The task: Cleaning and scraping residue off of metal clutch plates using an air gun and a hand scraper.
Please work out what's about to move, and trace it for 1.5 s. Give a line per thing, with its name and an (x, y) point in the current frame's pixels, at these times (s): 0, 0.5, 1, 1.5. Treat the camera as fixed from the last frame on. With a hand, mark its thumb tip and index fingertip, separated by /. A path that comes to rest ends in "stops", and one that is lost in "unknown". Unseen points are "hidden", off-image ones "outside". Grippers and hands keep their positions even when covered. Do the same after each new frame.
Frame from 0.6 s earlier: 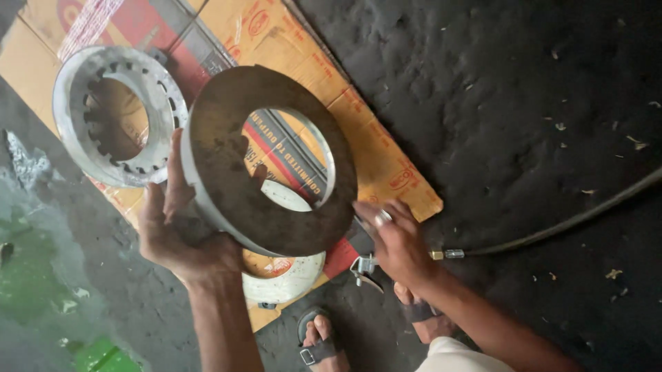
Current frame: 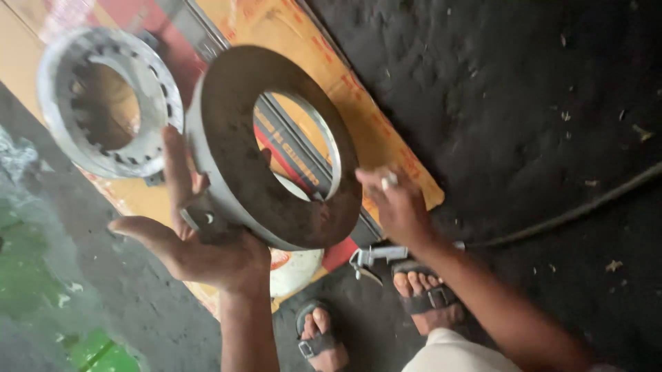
small metal hand scraper: (367, 217) (366, 216) (367, 174) (379, 190)
left hand: (110, 228)/(172, 133) (123, 208)/(182, 125) (167, 190)/(184, 122) (188, 195)/(190, 129)
right hand: (376, 195)/(365, 183) (371, 199)/(360, 186) (371, 171)/(359, 160) (374, 176)/(363, 166)

